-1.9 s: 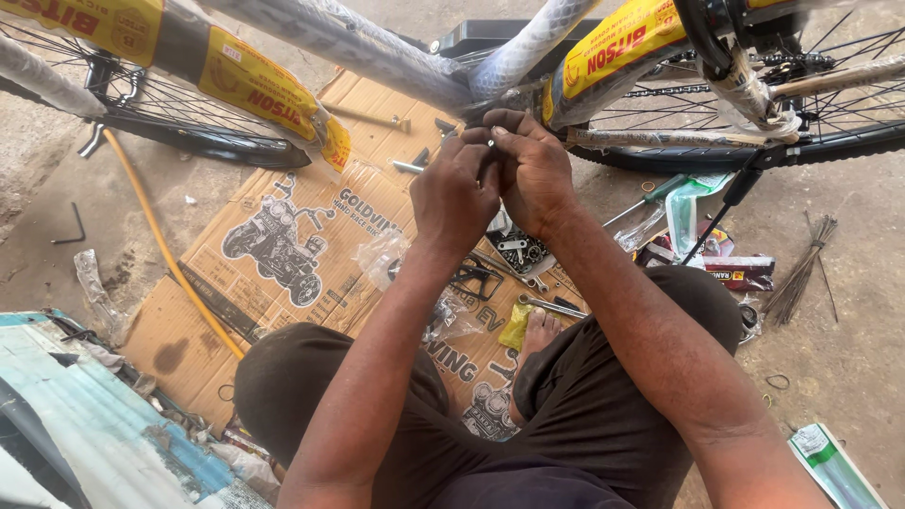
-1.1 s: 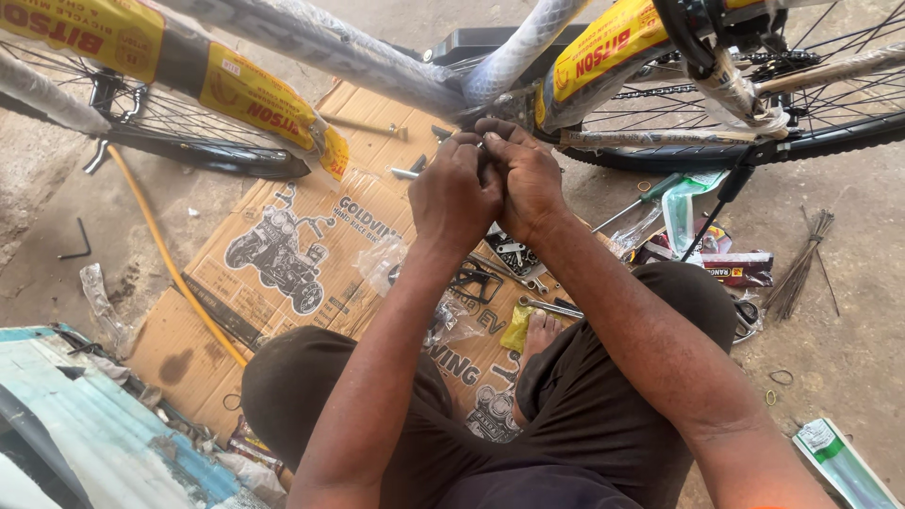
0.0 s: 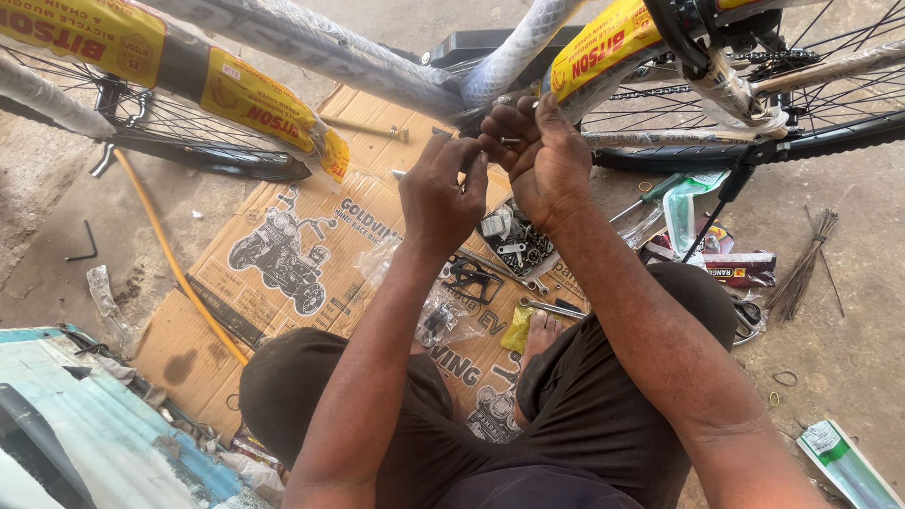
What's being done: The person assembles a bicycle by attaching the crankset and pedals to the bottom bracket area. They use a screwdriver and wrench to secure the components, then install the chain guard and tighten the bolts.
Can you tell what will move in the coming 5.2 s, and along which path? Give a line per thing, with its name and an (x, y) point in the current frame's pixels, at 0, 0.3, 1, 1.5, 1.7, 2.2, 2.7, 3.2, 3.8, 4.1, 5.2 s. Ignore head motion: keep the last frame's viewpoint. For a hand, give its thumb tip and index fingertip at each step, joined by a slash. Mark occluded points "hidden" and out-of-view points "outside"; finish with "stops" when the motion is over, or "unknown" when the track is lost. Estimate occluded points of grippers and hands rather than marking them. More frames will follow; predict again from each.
small silver screw: (509, 140) (496, 145) (482, 146) (479, 148) (481, 149) (484, 157) hidden hidden hidden hidden hidden
small silver screw: (514, 117) (523, 111) (496, 121) (492, 127) (493, 128) (483, 127) (472, 126) (461, 125) (456, 134) (457, 136) (454, 144)
left hand: (480, 153)/(479, 146) (482, 153)/(479, 148) (486, 159)/(476, 154) (476, 155)/(467, 158) (477, 156)/(470, 157) (484, 167)/(471, 170) (465, 144)/(460, 147) (452, 130)/(450, 123) (449, 136)/(450, 131) (448, 140)/(450, 133) (425, 135)/(439, 135)
right hand: (552, 98)/(525, 104) (546, 100)/(517, 113) (514, 110)/(488, 120) (506, 116)/(474, 120) (508, 117)/(475, 121) (504, 125)/(486, 133) (503, 109)/(504, 110) (478, 120)/(471, 116) (466, 143)/(460, 131) (466, 150)/(460, 134) (461, 150)/(465, 138)

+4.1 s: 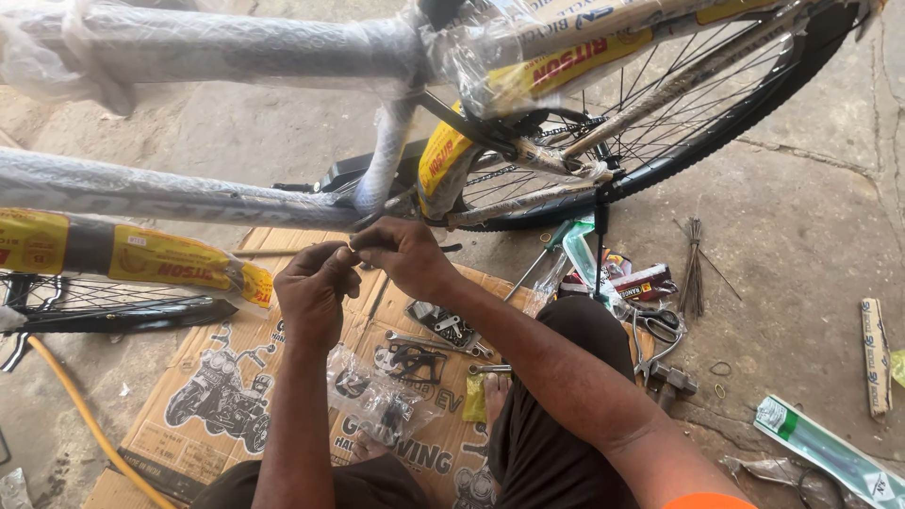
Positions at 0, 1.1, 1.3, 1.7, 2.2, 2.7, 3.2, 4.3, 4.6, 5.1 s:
black bottle cage: (413, 362) (413, 362) (413, 362) (413, 362) (413, 362) (413, 362) (413, 362) (371, 306) (362, 308) (347, 270)
left hand: (342, 252)/(345, 245) (325, 252)/(339, 248) (257, 251)/(279, 249) (283, 253)/(301, 251) (355, 267)/(357, 262) (393, 272)/(378, 246) (389, 318)/(375, 319) (356, 291)/(354, 279) (338, 283)/(332, 266) (306, 252)/(323, 224)
right hand: (361, 256)/(353, 244) (358, 257)/(359, 246) (360, 249)/(363, 239) (358, 244)/(359, 237) (365, 254)/(362, 265) (386, 236)/(388, 246) (391, 222)/(392, 235) (371, 244)/(369, 240) (347, 291)/(351, 286) (368, 237)/(360, 238)

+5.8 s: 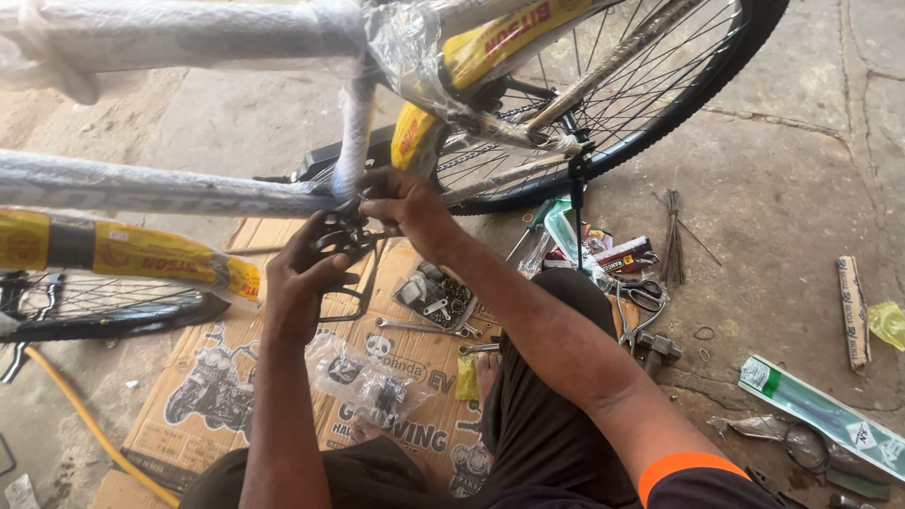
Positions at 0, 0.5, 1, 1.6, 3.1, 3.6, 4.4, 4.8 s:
black bottle cage: (346, 262) (338, 283) (347, 287) (338, 285) (167, 177) (167, 175) (168, 169) (173, 170)
left hand: (340, 258)/(327, 213) (335, 274)/(342, 213) (354, 274)/(349, 224) (325, 258)/(345, 220) (136, 203)/(161, 205) (132, 195)/(165, 201) (121, 188)/(158, 198) (128, 185)/(159, 196)
right hand: (367, 205)/(358, 188) (371, 231)/(362, 219) (370, 244)/(359, 234) (362, 235)/(353, 229) (236, 178)/(236, 186) (225, 182)/(240, 172) (220, 183)/(248, 191) (221, 188)/(243, 187)

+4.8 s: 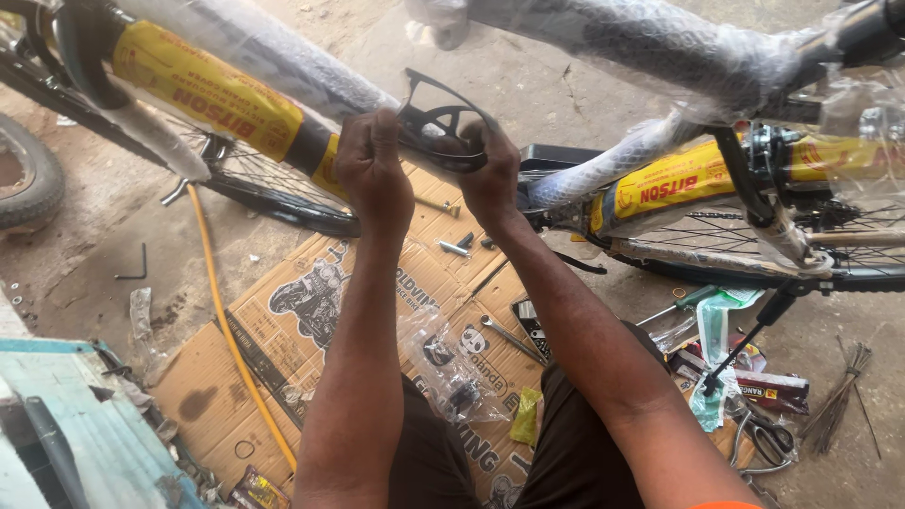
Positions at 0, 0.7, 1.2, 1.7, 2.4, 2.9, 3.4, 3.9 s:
right hand: (441, 140)/(460, 147) (447, 146)/(457, 144) (456, 144)/(459, 143) (451, 158)/(460, 149) (447, 138)/(462, 152) stops

